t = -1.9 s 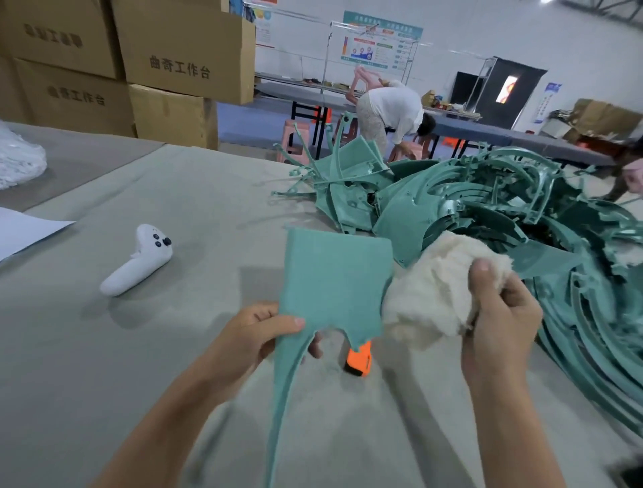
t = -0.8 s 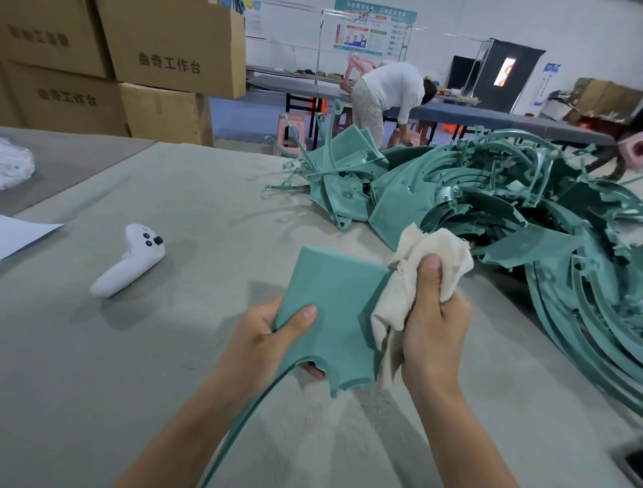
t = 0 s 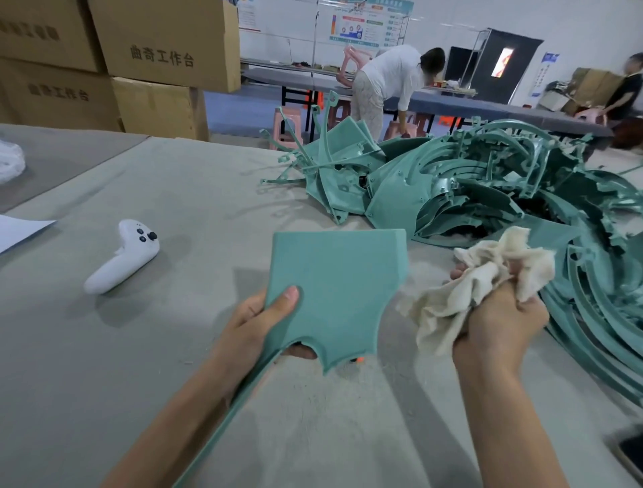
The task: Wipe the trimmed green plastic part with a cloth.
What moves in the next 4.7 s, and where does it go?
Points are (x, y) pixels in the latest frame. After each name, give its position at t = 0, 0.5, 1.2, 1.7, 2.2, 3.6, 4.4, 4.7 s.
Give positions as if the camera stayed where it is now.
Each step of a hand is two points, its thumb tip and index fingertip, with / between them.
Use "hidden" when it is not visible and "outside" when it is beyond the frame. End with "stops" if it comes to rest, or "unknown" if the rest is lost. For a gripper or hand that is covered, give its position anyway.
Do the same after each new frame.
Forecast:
green plastic part with long arm: (330, 294) (325, 291) (224, 242) (300, 244) (295, 318) (288, 284) (308, 297) (286, 285)
off-white cloth: (477, 285) (400, 279) (353, 323) (348, 305) (340, 264) (349, 261) (395, 196) (348, 265)
left hand: (304, 287)/(322, 294) (302, 291)/(323, 289) (211, 255)/(228, 247) (283, 270)/(299, 256) (289, 284)/(287, 259) (253, 272)/(258, 261) (270, 282)/(275, 271) (257, 274)/(260, 264)
right hand: (487, 268)/(475, 256) (408, 256)/(395, 305) (361, 294)/(370, 322) (355, 274)/(348, 288) (353, 278)/(325, 238) (354, 241)/(335, 285) (428, 154)/(410, 155) (327, 268)/(369, 228)

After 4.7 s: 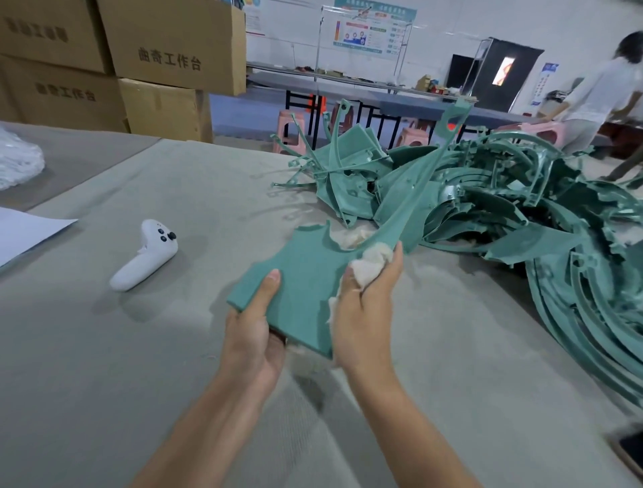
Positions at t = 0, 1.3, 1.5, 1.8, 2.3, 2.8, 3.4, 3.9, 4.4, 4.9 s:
green plastic part with long arm: (306, 285) (314, 302) (308, 300) (298, 283) (291, 279) (329, 266) (288, 232) (328, 305) (300, 300) (313, 277)
off-white cloth: (366, 267) (420, 269) (415, 268) (418, 267) (333, 315) (376, 298) (314, 264) (362, 260) (335, 270) (373, 313)
left hand: (281, 274)/(280, 264) (285, 273)/(291, 268) (279, 270)/(284, 269) (264, 266)/(266, 265) (256, 261)/(261, 255) (294, 282)/(300, 273) (236, 252)/(285, 246) (293, 263)/(330, 272) (282, 262)/(319, 274) (226, 248)/(266, 245)
right hand: (346, 270)/(386, 232) (459, 265)/(416, 235) (456, 266)/(411, 250) (431, 276)/(414, 251) (318, 273)/(308, 262) (358, 267)/(354, 258) (276, 312)/(263, 257) (373, 296)/(355, 239) (329, 299)/(317, 249) (386, 269)/(359, 265)

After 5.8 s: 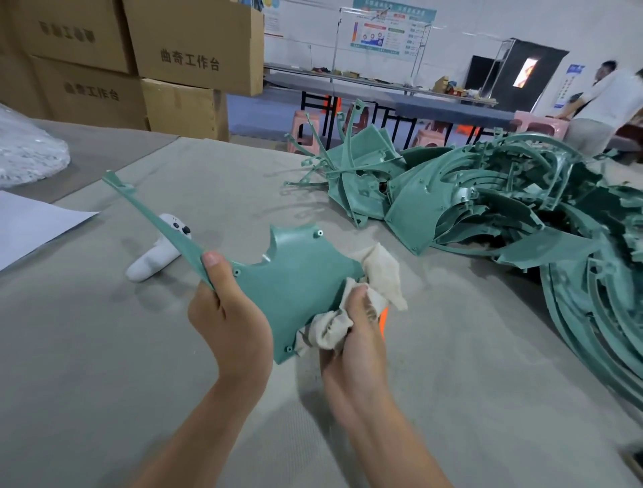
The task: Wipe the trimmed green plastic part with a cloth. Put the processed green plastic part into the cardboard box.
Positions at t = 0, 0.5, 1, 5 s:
green plastic part with long arm: (291, 282) (312, 273) (312, 246) hidden
off-white cloth: (354, 302) (401, 276) (378, 266) hidden
left hand: (206, 256)/(241, 293) (210, 228)/(250, 268) (221, 226)/(286, 258) unknown
right hand: (353, 284)/(335, 270) (405, 264)/(377, 279) (339, 274)/(388, 240) unknown

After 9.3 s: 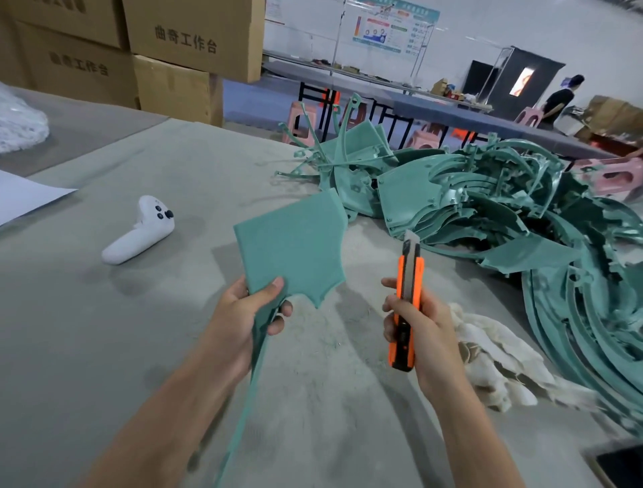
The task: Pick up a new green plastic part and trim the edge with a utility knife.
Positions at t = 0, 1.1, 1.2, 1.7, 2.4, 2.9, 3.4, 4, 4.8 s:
orange utility knife: (407, 302) (377, 282) (366, 293) (370, 295) (366, 287) (366, 283) (365, 282) (351, 299) (371, 280)
green plastic part with long arm: (291, 254) (303, 265) (300, 265) (301, 267) (295, 261) (301, 263) (303, 264) (296, 258) (308, 263)
left hand: (285, 282)/(285, 275) (280, 296)/(279, 293) (278, 295)/(274, 293) (274, 296)/(270, 299) (272, 291)/(265, 294) (278, 293)/(273, 297) (279, 296)/(280, 304) (269, 297)/(272, 294) (280, 299)/(278, 298)
right hand: (388, 297)/(382, 283) (367, 287)/(365, 266) (357, 294)/(354, 273) (359, 294)/(357, 272) (353, 291)/(351, 271) (355, 286)/(353, 269) (354, 284)/(353, 264) (338, 300)/(337, 283) (361, 282)/(359, 267)

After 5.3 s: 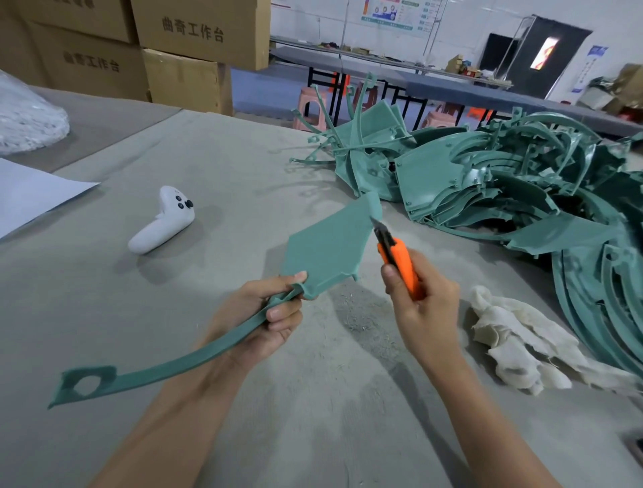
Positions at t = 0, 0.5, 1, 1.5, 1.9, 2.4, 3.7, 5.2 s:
orange utility knife: (399, 262) (391, 267) (414, 253) (404, 252) (398, 250) (382, 264) (397, 268) (398, 261)
green plastic part with long arm: (327, 249) (324, 247) (311, 237) (336, 248) (334, 245) (328, 248) (328, 242) (322, 241)
left hand: (307, 279)/(301, 281) (305, 278)/(298, 283) (291, 270)/(292, 277) (321, 293)/(312, 288) (313, 296)/(313, 290) (308, 301)/(314, 283) (302, 292)/(305, 288) (301, 287)/(298, 292)
right hand: (387, 266)/(384, 254) (380, 267)/(377, 253) (403, 257)/(394, 248) (393, 252)/(391, 235) (386, 252)/(385, 232) (370, 263)/(367, 243) (382, 268)/(378, 251) (385, 263)/(381, 244)

